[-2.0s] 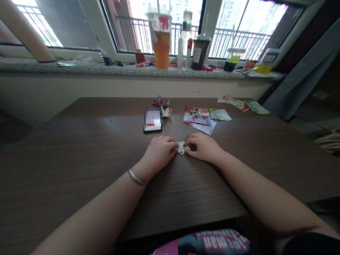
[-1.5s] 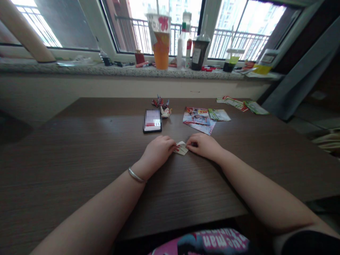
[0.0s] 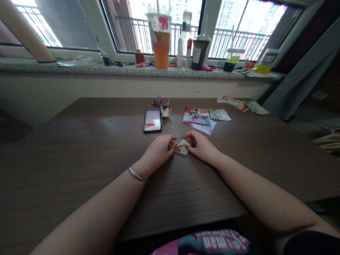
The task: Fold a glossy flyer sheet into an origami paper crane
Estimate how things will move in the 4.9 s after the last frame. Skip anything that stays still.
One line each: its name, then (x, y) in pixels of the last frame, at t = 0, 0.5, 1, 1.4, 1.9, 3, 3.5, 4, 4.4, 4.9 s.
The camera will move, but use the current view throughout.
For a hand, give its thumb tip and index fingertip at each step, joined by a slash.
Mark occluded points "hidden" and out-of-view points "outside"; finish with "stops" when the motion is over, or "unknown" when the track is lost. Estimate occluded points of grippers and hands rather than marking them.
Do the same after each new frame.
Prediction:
left hand: (173, 148)/(176, 142) (175, 148)/(176, 148) (170, 149)/(170, 150) (169, 147)/(169, 149) (173, 147)/(172, 150) (177, 149)/(174, 153) (173, 146)/(176, 147) (181, 148)/(178, 148) (178, 147)/(177, 148) (174, 149)/(175, 150)
right hand: (187, 147)/(185, 140) (185, 148)/(183, 148) (186, 147)/(186, 149) (188, 148)/(187, 148) (187, 149)/(187, 149) (187, 149)/(188, 150) (190, 149)/(185, 149) stops

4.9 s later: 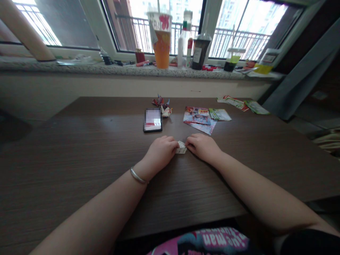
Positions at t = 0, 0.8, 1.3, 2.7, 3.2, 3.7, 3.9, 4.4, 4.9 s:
folded glossy flyer paper: (181, 147) (182, 147) (181, 147) (180, 144) (178, 148) (178, 147) (180, 142) (181, 144) (185, 141)
left hand: (175, 148)/(176, 150) (175, 151)/(179, 153) (175, 151)/(180, 153) (179, 141)/(177, 142) (177, 137)/(178, 143) (176, 135)/(177, 141) (180, 140)/(179, 143) (178, 146)/(178, 138) (182, 157)/(187, 150)
right hand: (188, 145)/(188, 147) (191, 146)/(191, 150) (187, 151)/(187, 147) (189, 145)/(187, 146) (181, 149)/(186, 152) (180, 148)/(186, 151) (182, 143)/(187, 147) (183, 147)/(191, 151) (187, 143)/(192, 143)

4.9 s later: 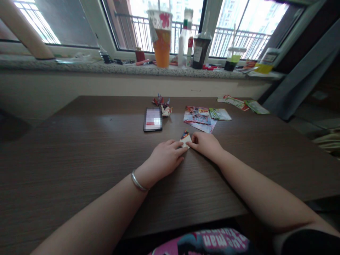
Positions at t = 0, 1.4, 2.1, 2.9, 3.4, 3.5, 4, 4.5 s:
left hand: (183, 157)/(188, 149) (183, 160)/(185, 147) (179, 148)/(176, 150) (178, 148)/(174, 137) (178, 147)/(178, 140) (178, 147)/(179, 140) (178, 148)/(180, 140) (178, 147)/(179, 146)
right hand: (188, 142)/(193, 143) (188, 141)/(185, 131) (188, 143)/(184, 134) (184, 151)/(182, 137) (186, 148)/(183, 136) (186, 149)/(183, 136) (186, 148)/(189, 146) (189, 147)/(188, 149)

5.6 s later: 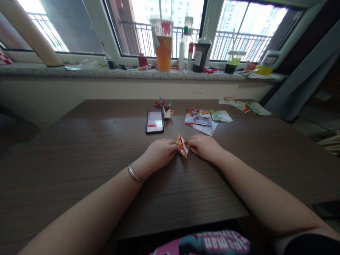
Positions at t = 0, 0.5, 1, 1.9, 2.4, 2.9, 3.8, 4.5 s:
left hand: (176, 151)/(180, 151) (177, 154)/(185, 148) (176, 155)/(182, 150) (174, 150)/(177, 149) (173, 149)/(176, 140) (174, 150)/(176, 139) (176, 150)/(176, 151) (172, 149)/(173, 149)
right hand: (190, 147)/(187, 149) (188, 150)/(184, 150) (186, 151)/(187, 151) (186, 157)/(183, 146) (187, 154)/(180, 142) (188, 147)/(181, 143) (184, 149)/(186, 149) (184, 147)/(183, 147)

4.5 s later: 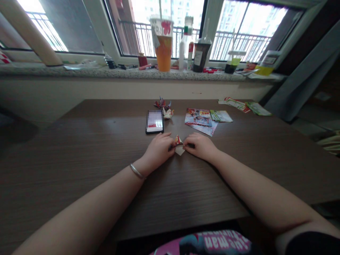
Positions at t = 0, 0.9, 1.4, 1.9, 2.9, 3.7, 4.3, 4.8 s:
left hand: (173, 149)/(174, 149) (171, 148)/(177, 149) (175, 148)/(179, 148) (173, 149)/(179, 150) (172, 151)/(177, 151) (172, 153)/(182, 149) (172, 154)/(177, 152) (172, 153)/(175, 152)

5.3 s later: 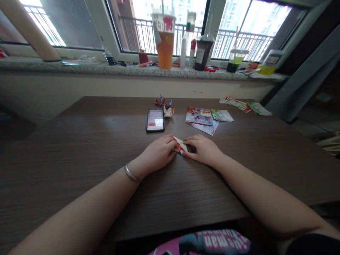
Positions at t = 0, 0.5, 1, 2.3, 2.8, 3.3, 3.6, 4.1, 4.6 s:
folded glossy flyer paper: (180, 146) (180, 149) (180, 150) (183, 149) (184, 150) (184, 152) (180, 150) stops
left hand: (175, 152)/(179, 148) (174, 149)/(176, 142) (178, 151)/(177, 145) (175, 149)/(180, 151) (178, 156)/(185, 154) (179, 154)/(180, 155) (178, 150)/(179, 150) (181, 157)/(180, 146) (178, 151)/(177, 143)
right hand: (183, 154)/(182, 145) (185, 151)/(180, 144) (183, 152)/(180, 149) (187, 153)/(180, 147) (189, 148)/(181, 147) (186, 148)/(184, 147) (184, 150)/(187, 151) (183, 150)/(183, 145) (182, 151)/(182, 140)

